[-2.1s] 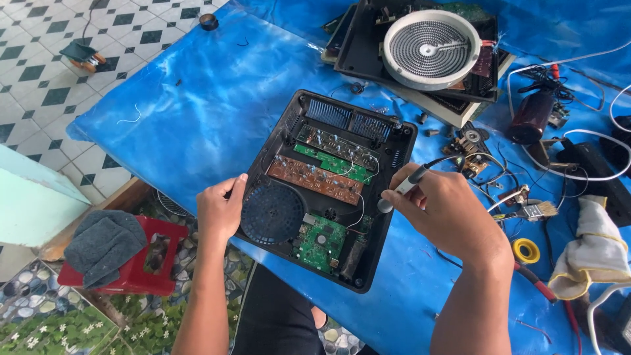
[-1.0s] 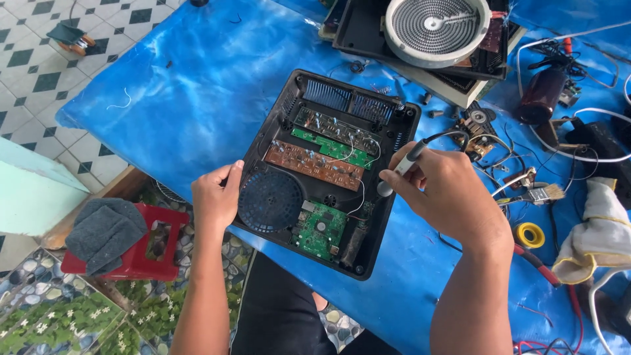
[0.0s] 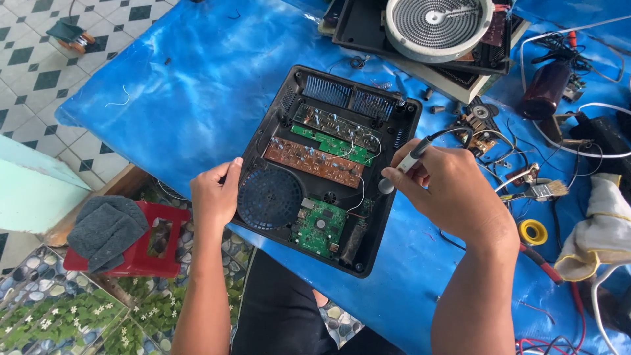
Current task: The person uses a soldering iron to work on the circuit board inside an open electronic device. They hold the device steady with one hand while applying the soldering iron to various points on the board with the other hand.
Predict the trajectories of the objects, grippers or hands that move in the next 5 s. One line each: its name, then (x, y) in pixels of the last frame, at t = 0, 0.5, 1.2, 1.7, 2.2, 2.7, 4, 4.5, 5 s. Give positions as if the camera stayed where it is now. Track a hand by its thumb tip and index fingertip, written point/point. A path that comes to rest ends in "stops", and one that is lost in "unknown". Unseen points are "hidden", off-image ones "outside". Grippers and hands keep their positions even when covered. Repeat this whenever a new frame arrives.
grey and black soldering iron: (408, 162) (407, 163) (409, 164) (410, 164) (409, 165) (408, 166) (408, 171) (401, 169) (430, 163)
left hand: (238, 160)/(244, 176) (236, 161)/(245, 174) (236, 160)/(243, 178) (237, 160)/(243, 180) (237, 160)/(231, 192) (236, 162)/(240, 161) (234, 158)/(241, 158) (230, 155)/(237, 156) (232, 160)/(240, 161)
right hand: (386, 174)/(397, 190) (386, 174)/(398, 194) (389, 176)/(413, 198) (389, 177)/(408, 198) (388, 176)/(402, 196) (387, 177)/(399, 195) (385, 182)/(387, 175) (376, 182)/(379, 175) (408, 172)/(409, 167)

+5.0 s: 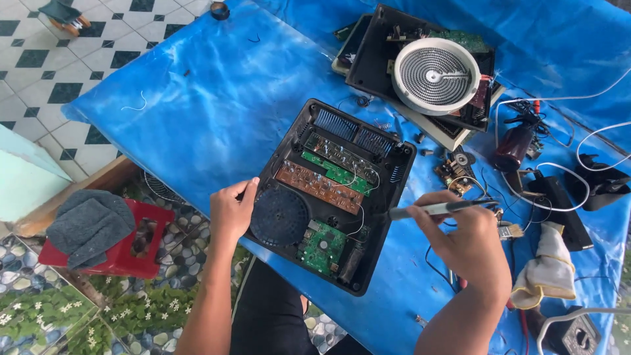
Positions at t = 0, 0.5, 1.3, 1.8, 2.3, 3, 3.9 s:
grey and black soldering iron: (432, 209) (427, 174) (421, 173) stops
right hand: (414, 214)/(415, 210) (411, 167)/(415, 168) (406, 170)/(408, 167) stops

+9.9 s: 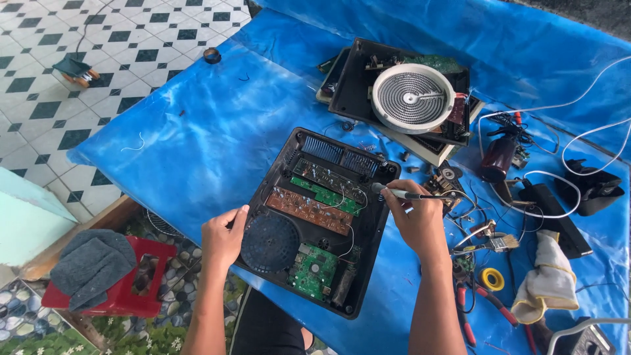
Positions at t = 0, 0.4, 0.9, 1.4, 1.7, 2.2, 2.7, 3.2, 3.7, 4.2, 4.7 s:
right hand: (385, 190)/(388, 187) (385, 188)/(387, 185) (385, 190)/(388, 188) (390, 187)/(390, 186) (392, 184)/(392, 184) (399, 182)/(397, 182) (402, 182)/(400, 184) (406, 180)/(402, 181) (397, 180)/(392, 182) stops

